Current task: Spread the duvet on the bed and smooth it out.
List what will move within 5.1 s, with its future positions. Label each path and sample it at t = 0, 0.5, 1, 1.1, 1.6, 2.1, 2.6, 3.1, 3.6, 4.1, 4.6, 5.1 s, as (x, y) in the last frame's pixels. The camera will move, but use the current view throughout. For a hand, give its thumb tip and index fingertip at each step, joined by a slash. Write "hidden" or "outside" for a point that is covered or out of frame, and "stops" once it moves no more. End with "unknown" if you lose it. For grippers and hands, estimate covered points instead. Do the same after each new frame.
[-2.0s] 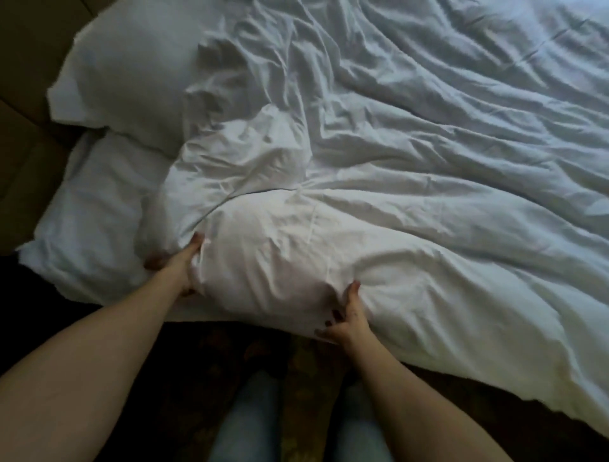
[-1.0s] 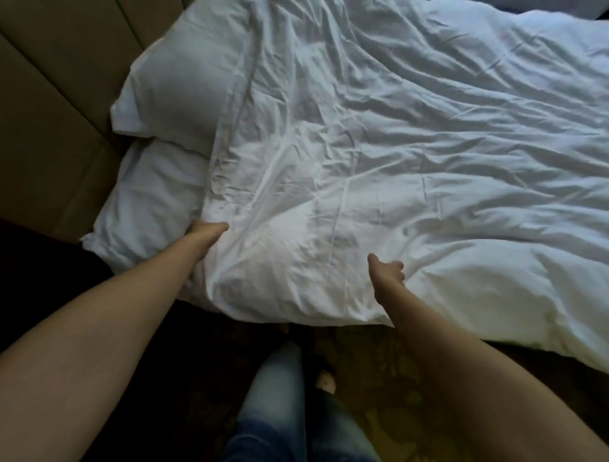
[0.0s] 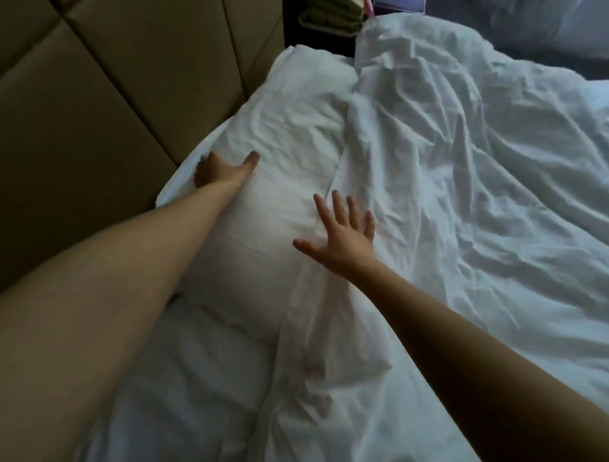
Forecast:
white duvet: (495, 257) (495, 257) (495, 257) (495, 257) (496, 198) (501, 204) (438, 167) (438, 167) (438, 167) (438, 167) (511, 282) (536, 363)
white pillow: (262, 195) (253, 183) (244, 177) (248, 179) (252, 181) (246, 184) (272, 182) (244, 194) (245, 190) (238, 201) (211, 200) (211, 200)
left hand: (257, 151)/(209, 152) (188, 139)/(192, 172) (245, 116)/(196, 91) (277, 116)/(233, 107) (263, 95)/(247, 109) (252, 107)/(212, 99) (282, 93)/(268, 95) (238, 75)/(216, 78) (258, 50)/(239, 30) (305, 138)/(305, 118) (335, 233)/(318, 236) (298, 278)/(284, 282)
right hand: (296, 237)/(317, 190) (243, 220)/(266, 167) (337, 171)/(356, 145) (355, 174)/(379, 150) (363, 184)/(399, 186) (352, 206)/(350, 218) (297, 164)/(314, 134) (231, 227)/(232, 194) (233, 245)/(237, 207) (221, 290)/(227, 250) (299, 342)/(317, 309) (306, 451)/(320, 403)

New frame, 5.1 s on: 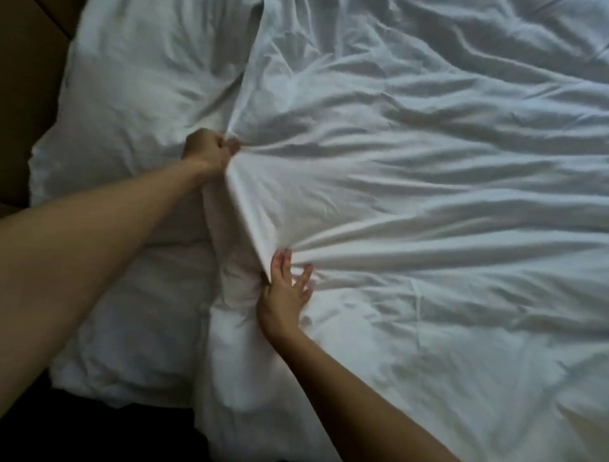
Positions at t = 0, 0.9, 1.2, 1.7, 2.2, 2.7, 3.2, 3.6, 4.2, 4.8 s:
white duvet: (447, 171) (477, 257) (478, 277) (483, 263) (505, 276) (545, 258) outside outside outside (573, 300)
left hand: (233, 137)/(223, 150) (239, 394)/(240, 398) (249, 417)/(251, 409) (223, 394)/(221, 377) (220, 412)/(228, 410) (327, 355)/(283, 342) (397, 429)/(378, 421) outside/(455, 461) (482, 379)/(477, 343) (275, 343)/(236, 337)
right hand: (269, 281)/(276, 246) (386, 429)/(357, 427) (375, 435)/(354, 425) (431, 461)/(404, 442) outside outside outside/(607, 436) outside (597, 380)/outside outside

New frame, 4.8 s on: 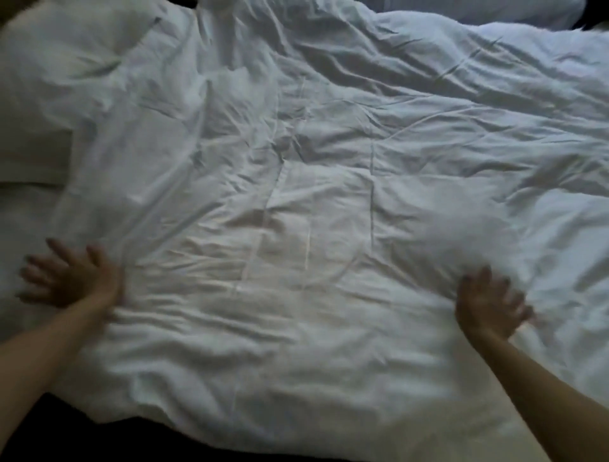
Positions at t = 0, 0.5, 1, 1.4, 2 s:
white duvet: (362, 200) (350, 192) (347, 164) (349, 143) (346, 130)
left hand: (98, 248)/(63, 242) (257, 218)/(255, 201) (315, 178)/(317, 158) (261, 130)/(253, 116) (267, 110)/(263, 100)
right hand: (468, 274)/(483, 267) (471, 271)/(482, 255) (336, 190)/(333, 170) (376, 157)/(388, 143) (384, 125)/(396, 118)

